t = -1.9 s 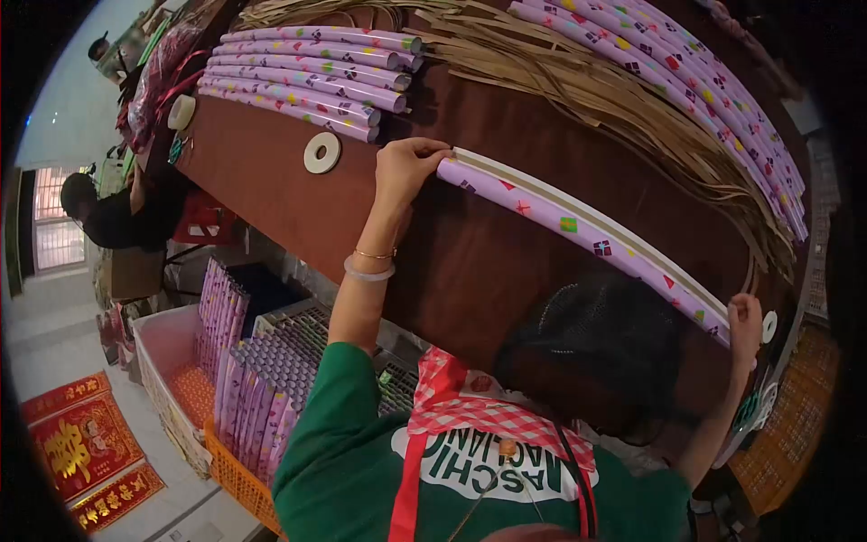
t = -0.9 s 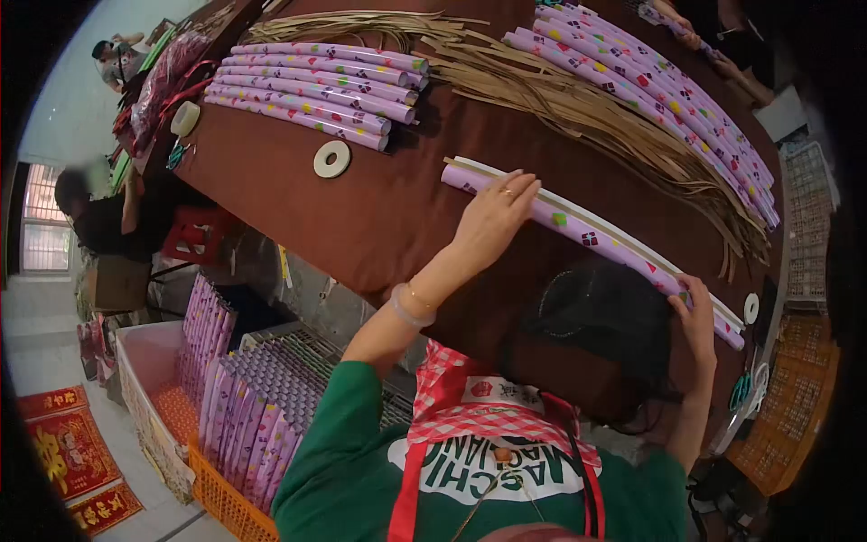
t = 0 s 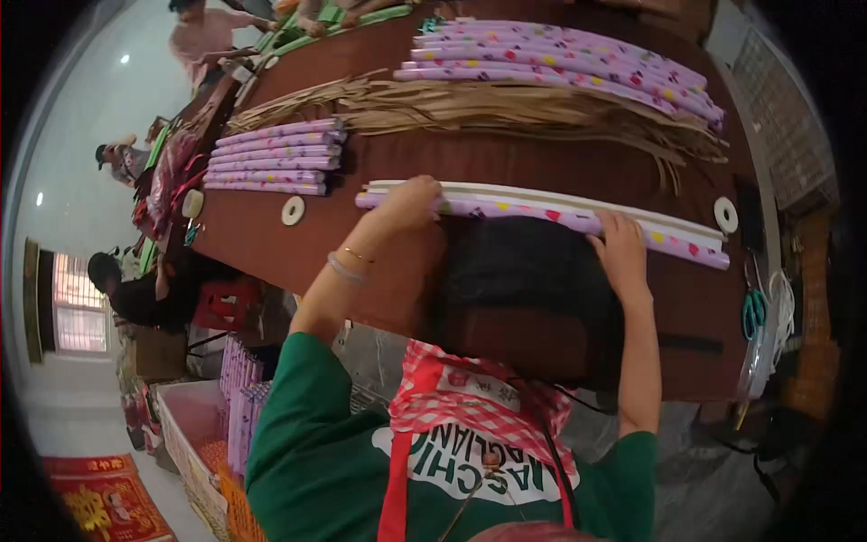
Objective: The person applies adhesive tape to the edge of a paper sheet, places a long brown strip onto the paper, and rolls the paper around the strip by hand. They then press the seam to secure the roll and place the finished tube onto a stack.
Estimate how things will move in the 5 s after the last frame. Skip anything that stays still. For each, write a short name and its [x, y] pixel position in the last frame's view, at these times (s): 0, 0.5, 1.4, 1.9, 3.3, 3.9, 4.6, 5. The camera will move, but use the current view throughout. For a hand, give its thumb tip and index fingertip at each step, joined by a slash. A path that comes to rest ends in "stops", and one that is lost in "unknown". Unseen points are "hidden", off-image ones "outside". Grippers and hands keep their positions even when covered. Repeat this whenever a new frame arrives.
purple patterned paper roll: [518, 211] [542, 217] [517, 210] [553, 215] [561, 218] [556, 220] [556, 225] [547, 231]
long brown strip: [519, 196] [546, 199] [518, 194] [556, 200] [564, 203] [559, 204] [558, 208] [549, 209]
left hand: [433, 216]/[435, 197] [434, 208]/[447, 189] [449, 207]/[450, 193] [444, 211]/[455, 194] [446, 213]/[451, 193] [447, 214]/[455, 193] stops
right hand: [594, 240]/[601, 214] [594, 239]/[605, 219] [603, 240]/[609, 218] [601, 244]/[613, 222] [742, 291]/[748, 281] [729, 239]/[733, 251] [725, 244]/[732, 256] [728, 246]/[733, 258]

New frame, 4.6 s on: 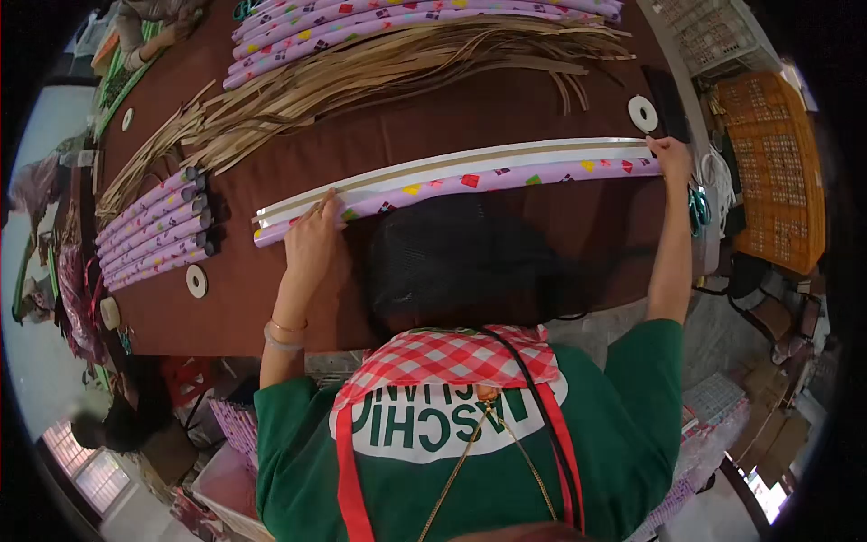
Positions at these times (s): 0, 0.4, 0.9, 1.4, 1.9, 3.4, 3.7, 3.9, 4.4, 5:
right hand: [647, 139]/[656, 147] [649, 137]/[656, 145] [651, 138]/[658, 147] [647, 140]/[655, 151] [648, 142]/[655, 151] [659, 152]/[672, 165] [664, 155]/[675, 169] [667, 157]/[676, 169] stops

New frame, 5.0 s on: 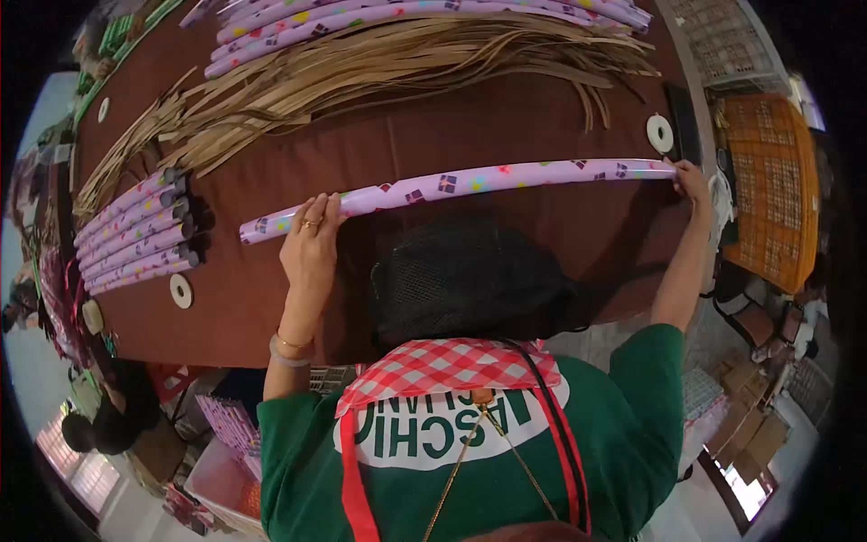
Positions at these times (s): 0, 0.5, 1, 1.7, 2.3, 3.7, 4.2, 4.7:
purple patterned paper roll: [458, 183] [459, 173] [439, 155] [429, 154] [432, 167] [457, 171] [448, 165] [452, 171]
left hand: [337, 217]/[336, 195] [342, 211]/[337, 182] [329, 194]/[329, 164] [299, 182]/[298, 163] [313, 200]/[304, 190] stops
right hand: [665, 160]/[671, 171] [680, 157]/[684, 160] [600, 155]/[597, 129] [594, 146]/[588, 133] [586, 155]/[580, 149] [566, 184]/[579, 149] [632, 178]/[651, 160] [591, 172]/[604, 144]

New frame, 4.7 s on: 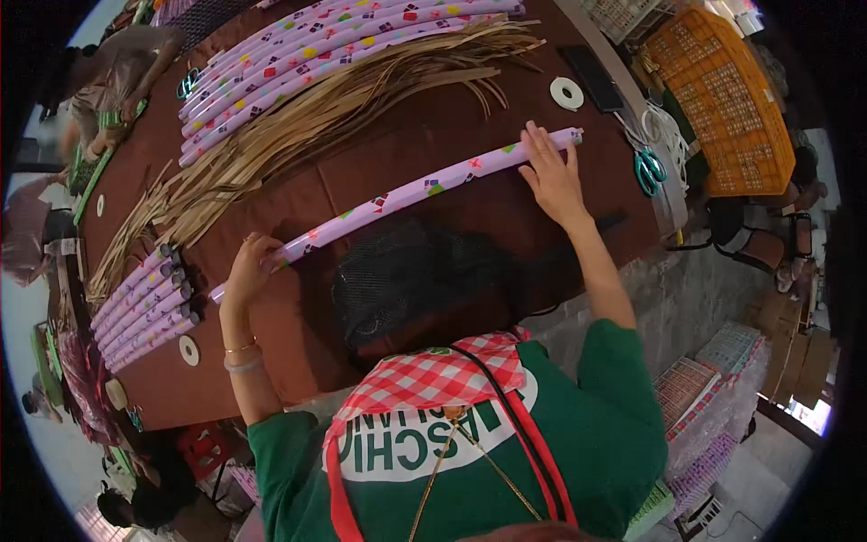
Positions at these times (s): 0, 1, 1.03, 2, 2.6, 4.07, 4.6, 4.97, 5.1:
purple patterned paper roll: [390, 202] [378, 209] [378, 208] [385, 204] [379, 205] [375, 208] [382, 205] [368, 212] [367, 213]
left hand: [278, 258]/[278, 248] [392, 209]/[404, 186] [404, 208]/[416, 184] [433, 199]/[447, 181] [432, 195]/[443, 183] [336, 244]/[329, 219] stops
right hand: [529, 163]/[530, 132] [466, 186]/[455, 163] [467, 185]/[455, 162] [472, 185]/[462, 174] [468, 182]/[461, 175] [492, 179]/[476, 164] [597, 148]/[614, 129] [455, 190]/[437, 159] [435, 200]/[408, 176]

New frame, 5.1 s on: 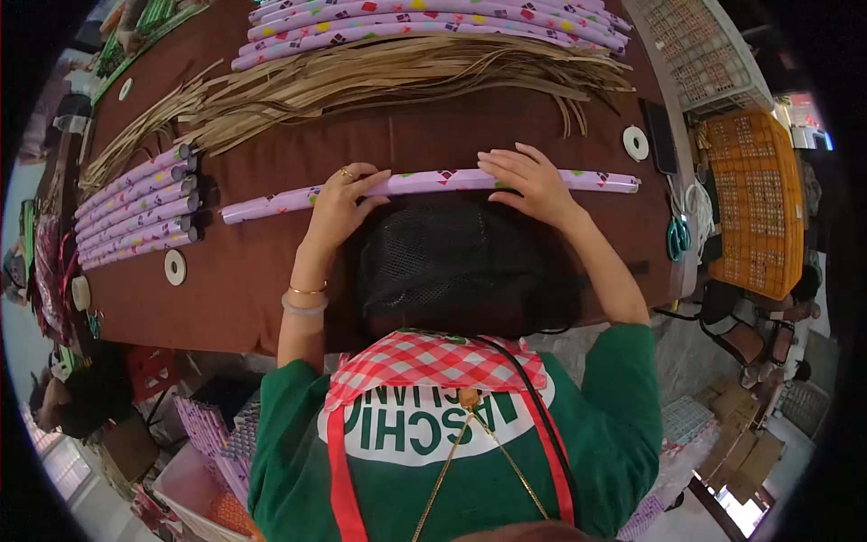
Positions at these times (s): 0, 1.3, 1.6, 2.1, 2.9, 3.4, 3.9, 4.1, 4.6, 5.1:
purple patterned paper roll: [428, 182] [424, 181] [427, 182] [430, 182] [441, 182] [451, 181] [462, 181] [460, 179] [442, 182] [427, 181]
left hand: [383, 200]/[386, 173] [382, 198]/[388, 170] [383, 200]/[387, 173] [383, 200]/[386, 174] [507, 186]/[486, 172] [494, 182]/[484, 170] [495, 182]/[487, 170] [494, 182]/[485, 171] [496, 183]/[491, 162] [387, 182]/[383, 167]
right hand: [497, 194]/[484, 162] [506, 194]/[508, 191] [519, 163]/[519, 155] [506, 180]/[499, 162] [515, 172]/[508, 154] [511, 174]/[508, 155] [573, 180]/[572, 157] [619, 184]/[624, 160] [516, 177]/[512, 156] [497, 176]/[488, 158]

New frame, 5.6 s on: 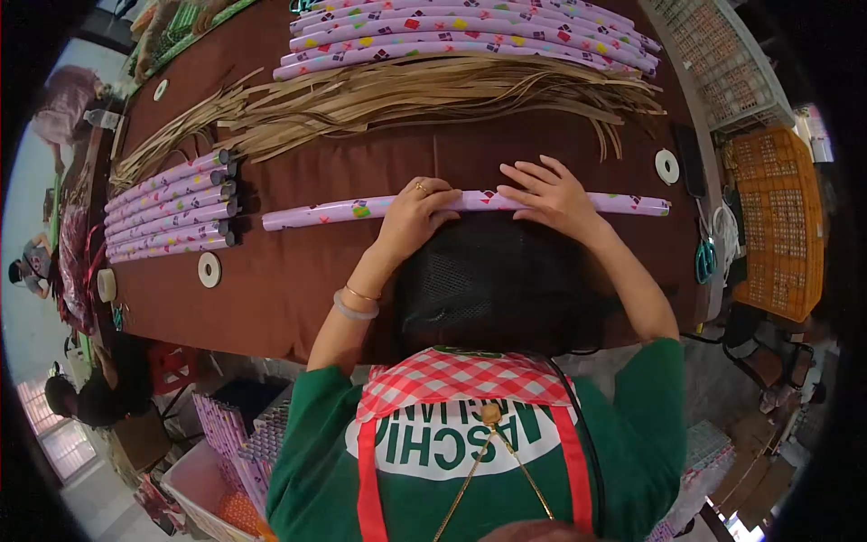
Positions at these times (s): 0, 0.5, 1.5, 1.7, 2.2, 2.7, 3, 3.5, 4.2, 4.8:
purple patterned paper roll: [469, 201] [467, 201] [461, 201] [464, 201] [461, 202] [470, 200] [482, 199] [490, 199] [504, 199] [453, 202]
left hand: [453, 216]/[455, 194] [455, 218]/[458, 195] [460, 218]/[463, 196] [460, 216]/[463, 195] [458, 217]/[459, 196] [458, 217]/[476, 194] [457, 215]/[474, 200] [456, 215]/[473, 200] [453, 213]/[468, 198] [429, 219]/[431, 189]
right hand: [519, 215]/[502, 185] [523, 216]/[503, 185] [507, 219]/[481, 191] [508, 216]/[486, 205] [499, 214]/[475, 201] [547, 212]/[548, 180] [542, 212]/[519, 194] [543, 222]/[539, 191] [626, 203]/[637, 182] [489, 216]/[471, 182]

